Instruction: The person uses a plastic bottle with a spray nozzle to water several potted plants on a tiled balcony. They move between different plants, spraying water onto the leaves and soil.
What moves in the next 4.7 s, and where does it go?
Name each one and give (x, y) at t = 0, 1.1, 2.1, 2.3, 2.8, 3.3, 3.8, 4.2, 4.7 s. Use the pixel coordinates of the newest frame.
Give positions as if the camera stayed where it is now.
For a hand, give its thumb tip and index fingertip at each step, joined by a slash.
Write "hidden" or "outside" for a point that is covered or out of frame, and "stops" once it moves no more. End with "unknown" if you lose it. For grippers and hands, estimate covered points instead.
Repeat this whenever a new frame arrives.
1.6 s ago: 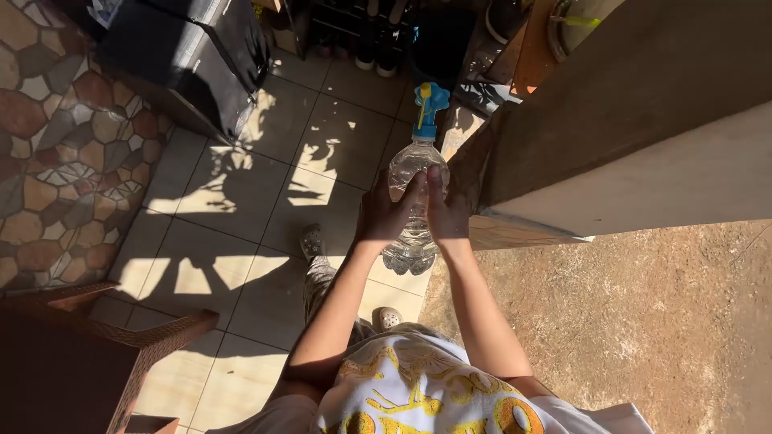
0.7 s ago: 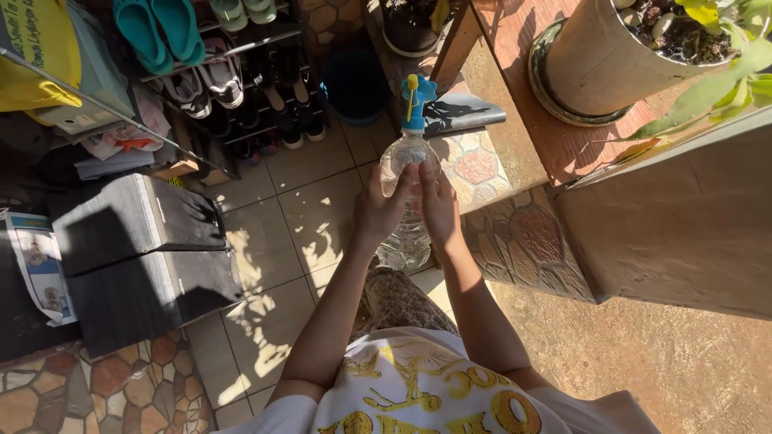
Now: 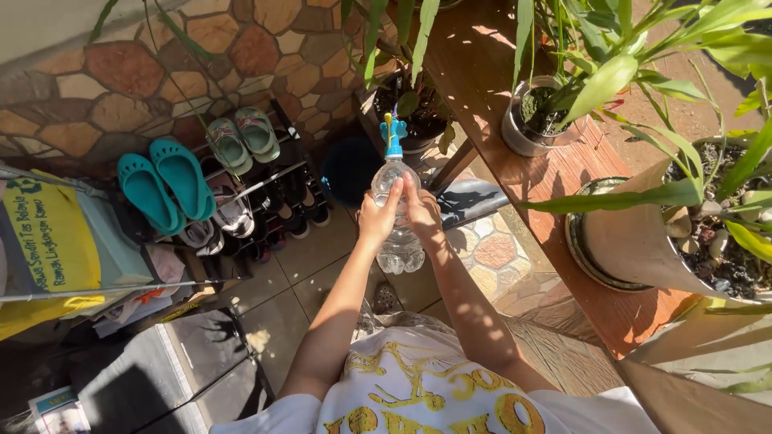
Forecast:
clear plastic bottle with blue nozzle: (398, 206) (355, 139) (351, 136) (357, 149) (361, 150) (359, 150) (360, 148) (361, 163) (350, 167)
left hand: (405, 177)/(384, 191) (364, 109)/(351, 133) (360, 103)/(347, 128) (366, 121)/(352, 139) (373, 127)/(360, 144) (368, 123)/(355, 141) (372, 126)/(357, 143) (371, 142)/(352, 159) (361, 147)/(346, 163)
right hand: (400, 170)/(399, 200) (367, 119)/(355, 154) (361, 113)/(359, 149) (369, 125)/(383, 154) (372, 109)/(383, 148) (368, 115)/(377, 152) (365, 103)/(379, 145) (374, 127)/(371, 157) (359, 138)/(355, 165)

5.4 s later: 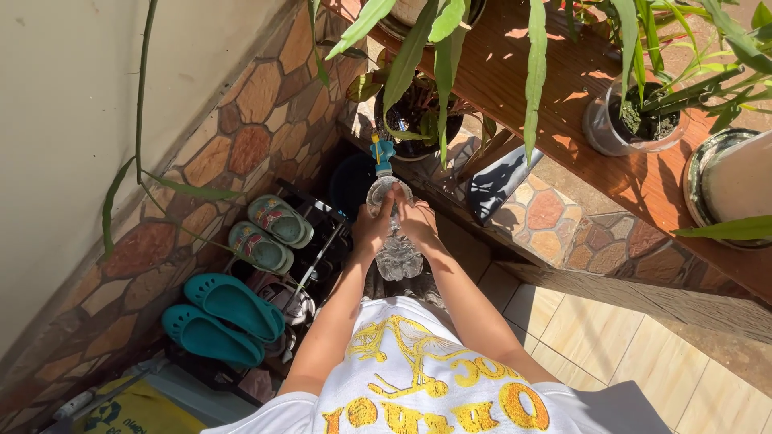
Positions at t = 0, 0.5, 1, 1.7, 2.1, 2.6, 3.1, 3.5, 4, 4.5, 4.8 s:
clear plastic bottle with blue nozzle: (392, 217) (401, 209) (417, 205) (426, 211) (423, 216) (429, 216) (432, 204) (415, 202) (397, 209) (405, 213) (423, 215)
left hand: (392, 189)/(372, 206) (406, 183)/(383, 197) (421, 181)/(401, 195) (434, 186)/(408, 202) (431, 193)/(408, 208) (435, 191)/(411, 209) (439, 177)/(416, 194) (419, 177)/(398, 192) (397, 185)/(376, 203) (412, 184)/(390, 206) (428, 192)/(406, 209)
right hand: (387, 184)/(400, 217) (398, 184)/(408, 208) (417, 179)/(423, 207) (434, 183)/(429, 205) (429, 182)/(436, 205) (439, 181)/(435, 202) (438, 176)/(437, 195) (413, 181)/(426, 198) (393, 177)/(395, 220) (409, 189)/(407, 216) (425, 196)/(425, 212)

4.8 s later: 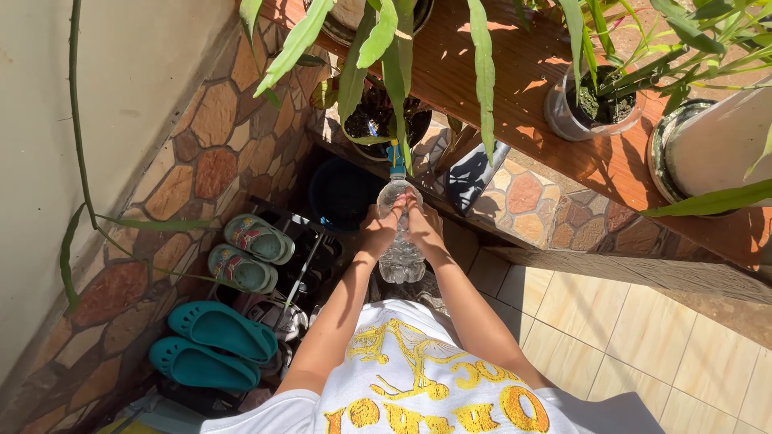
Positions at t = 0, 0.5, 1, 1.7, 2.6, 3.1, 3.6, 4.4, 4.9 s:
clear plastic bottle with blue nozzle: (401, 219) (408, 207) (405, 202) (403, 205) (402, 206) (402, 205) (394, 204) (369, 203) (372, 201)
left hand: (403, 196)/(384, 214) (413, 181)/(388, 190) (409, 185)/(393, 181) (410, 186)/(391, 194) (409, 186)/(390, 195) (411, 186)/(389, 196) (395, 185)/(379, 194) (366, 188)/(351, 195) (370, 185)/(350, 190)
right hand: (400, 201)/(403, 216) (414, 183)/(414, 187) (412, 187)/(418, 188) (410, 192)/(417, 199) (405, 184)/(414, 196) (409, 182)/(418, 198) (398, 183)/(413, 193) (370, 183)/(386, 187) (376, 182)/(387, 199)

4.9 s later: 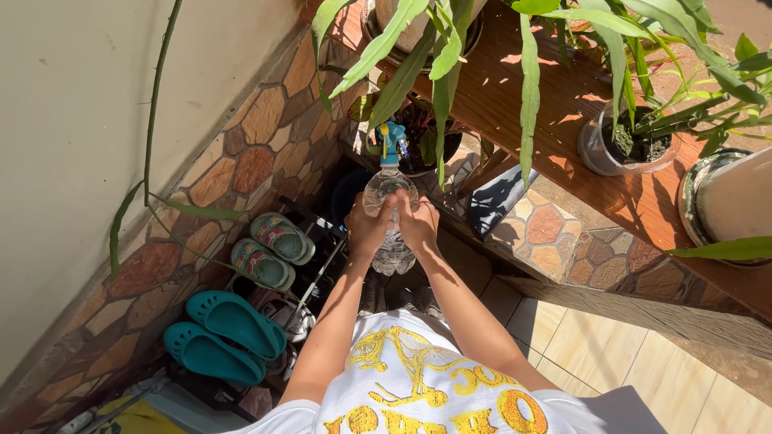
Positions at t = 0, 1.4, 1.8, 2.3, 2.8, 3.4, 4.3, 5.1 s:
clear plastic bottle with blue nozzle: (392, 210) (413, 226) (394, 219) (375, 209) (394, 207) (417, 154) (422, 124) (457, 100)
left hand: (393, 194)/(372, 197) (414, 205)/(398, 221) (395, 196)/(377, 207) (383, 193)/(350, 190) (425, 199)/(364, 186) (472, 134)/(376, 115) (463, 50)/(391, 78) (367, 98)/(391, 22)
right hand: (398, 192)/(407, 210) (417, 198)/(420, 217) (400, 192)/(403, 205) (389, 185)/(386, 195) (425, 191)/(406, 148) (456, 134)/(418, 80) (485, 104)/(456, 64) (478, 125)/(488, 103)

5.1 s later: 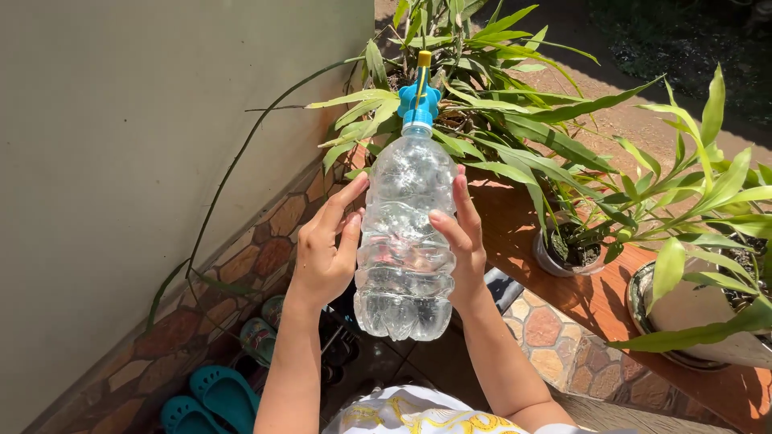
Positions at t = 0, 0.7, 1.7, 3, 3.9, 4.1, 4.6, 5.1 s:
clear plastic bottle with blue nozzle: (408, 219) (421, 216) (390, 199) (349, 234) (471, 217) (494, 218) (533, 228) (529, 202)
left hand: (350, 216)/(365, 177) (391, 196)/(425, 192) (363, 184)/(390, 181) (326, 209)/(348, 203) (452, 204)/(472, 191) (474, 209)/(498, 182) (513, 213)/(539, 191) (507, 189)/(531, 180)
right hand: (428, 235)/(428, 222) (445, 219)/(428, 198) (405, 200)/(392, 189) (365, 238)/(360, 214) (491, 234)/(491, 207) (506, 232)/(517, 209) (569, 249)/(559, 223) (545, 220)/(550, 198)

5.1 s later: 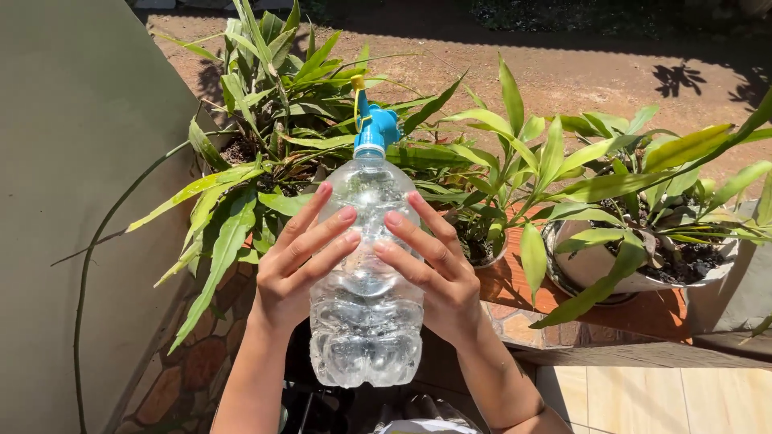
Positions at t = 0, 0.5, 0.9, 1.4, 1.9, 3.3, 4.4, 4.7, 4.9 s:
clear plastic bottle with blue nozzle: (367, 253) (287, 247) (256, 264) (217, 298) (181, 298) (286, 249) (251, 241) (201, 243) (199, 257)
left hand: (349, 242)/(357, 234) (264, 234)/(281, 231) (227, 256)/(247, 252) (185, 285)/(207, 279) (162, 285)/(162, 270) (249, 243)/(261, 224) (238, 241)/(216, 222) (185, 243)/(174, 223) (186, 257)/(176, 237)
right hand: (390, 264)/(379, 247) (309, 254)/(283, 248) (275, 262)/(246, 262) (237, 294)/(200, 290) (203, 285)/(156, 285) (313, 244)/(295, 218) (264, 247)/(253, 196) (212, 256)/(186, 202) (216, 270)/(175, 218)

